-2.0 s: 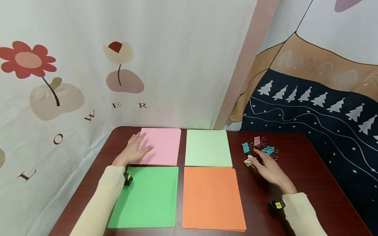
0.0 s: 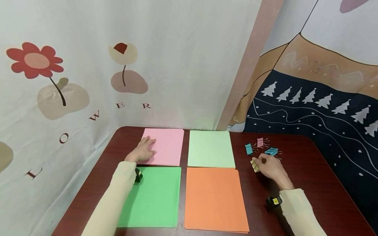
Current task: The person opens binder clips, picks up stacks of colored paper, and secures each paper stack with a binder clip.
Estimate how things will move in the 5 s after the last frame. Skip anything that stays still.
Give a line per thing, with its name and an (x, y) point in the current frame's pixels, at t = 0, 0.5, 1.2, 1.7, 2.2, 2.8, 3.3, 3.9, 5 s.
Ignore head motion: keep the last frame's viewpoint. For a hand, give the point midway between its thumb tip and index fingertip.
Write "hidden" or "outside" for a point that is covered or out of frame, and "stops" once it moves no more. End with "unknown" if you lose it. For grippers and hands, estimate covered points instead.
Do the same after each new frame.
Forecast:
pink paper stack: (161, 147) (161, 147) (161, 147) (161, 147) (161, 147) (161, 147) (162, 147) (163, 147) (161, 138)
yellow binder clip: (255, 165) (255, 167) (255, 164) (255, 161) (256, 159) (253, 157) (251, 157) (251, 156) (248, 152)
left hand: (150, 146) (150, 146) (150, 146) (150, 146) (145, 148) (142, 149) (142, 150) (143, 149) (144, 142)
right hand: (251, 163) (254, 165) (255, 163) (255, 158) (261, 156) (258, 155) (256, 156) (256, 154) (253, 150)

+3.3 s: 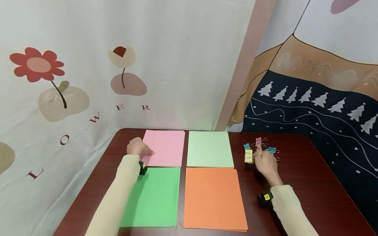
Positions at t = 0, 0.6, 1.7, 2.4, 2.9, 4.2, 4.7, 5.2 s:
pink paper stack: (162, 148) (163, 148) (160, 139) (175, 143) (184, 147) (197, 153) stops
yellow binder clip: (249, 156) (248, 155) (245, 151) (241, 149) (237, 150) (230, 153) (229, 153) (226, 155)
left hand: (142, 151) (142, 150) (144, 143) (157, 147) (167, 151) (180, 158) stops
right hand: (253, 155) (253, 153) (251, 149) (247, 147) (242, 148) (233, 150) (230, 150) (228, 151)

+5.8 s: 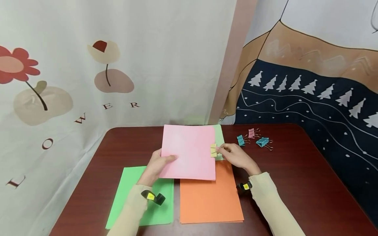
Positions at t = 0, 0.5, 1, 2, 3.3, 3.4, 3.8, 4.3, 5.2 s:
pink paper stack: (188, 151) (181, 149) (167, 143) (150, 140) (146, 145) stops
yellow binder clip: (214, 150) (206, 146) (191, 141) (172, 139) (166, 141) stops
left hand: (171, 155) (161, 152) (146, 144) (128, 140) (123, 150) (122, 150) (121, 144) (125, 141) (130, 164)
right hand: (212, 151) (205, 146) (190, 141) (172, 139) (166, 141) (166, 141) (167, 138) (177, 132) (216, 132)

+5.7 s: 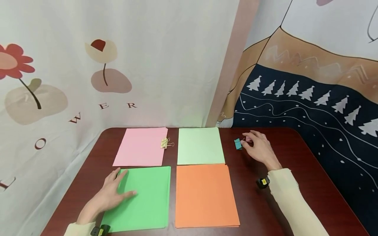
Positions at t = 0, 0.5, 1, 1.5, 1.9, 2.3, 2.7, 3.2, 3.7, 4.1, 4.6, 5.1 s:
bright green paper stack: (138, 198) (138, 198) (138, 198) (138, 198) (138, 198) (138, 198) (139, 197) (142, 195) (141, 188) (143, 180) (151, 169) (163, 161)
large blue binder clip: (259, 146) (259, 146) (261, 147) (260, 148) (260, 149) (261, 149) (260, 149) (260, 148) (259, 149) (256, 148) (250, 146) (241, 147)
left hand: (126, 181) (125, 184) (123, 183) (118, 191) (118, 191) (118, 190) (118, 190) (125, 185) (123, 177) (125, 168) (133, 159) (145, 151)
right hand: (239, 138) (260, 137) (263, 150) (260, 151) (260, 151) (263, 149) (261, 150) (261, 148) (260, 148) (257, 147) (252, 146) (244, 147)

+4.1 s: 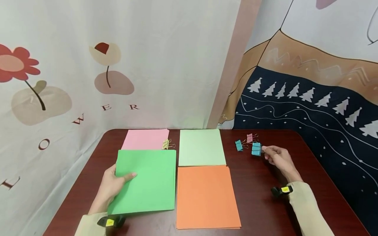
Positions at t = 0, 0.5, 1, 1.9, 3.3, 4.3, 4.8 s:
bright green paper stack: (145, 180) (152, 170) (164, 162) (179, 161) (187, 165) (184, 167) (170, 170)
large blue binder clip: (256, 149) (250, 147) (242, 148) (227, 154) (216, 160) (210, 163) (196, 164)
left hand: (127, 169) (135, 159) (146, 151) (161, 151) (169, 154) (163, 154) (149, 157)
right hand: (258, 148) (253, 147) (245, 148) (230, 153) (218, 159) (211, 162) (196, 164)

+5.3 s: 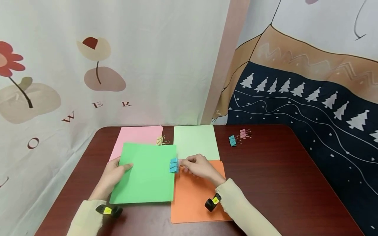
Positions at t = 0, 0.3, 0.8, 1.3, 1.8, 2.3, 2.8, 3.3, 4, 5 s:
bright green paper stack: (146, 172) (136, 178) (124, 187) (122, 193) (122, 194) stops
large blue binder clip: (174, 165) (165, 170) (154, 179) (152, 184) (152, 185) stops
left hand: (124, 160) (115, 166) (103, 175) (100, 183) (98, 186) (96, 180) (113, 162) (142, 152) (170, 139) (181, 139)
right hand: (175, 165) (166, 168) (155, 179) (153, 185) (151, 186) (154, 182) (170, 166) (192, 153) (217, 140) (232, 136)

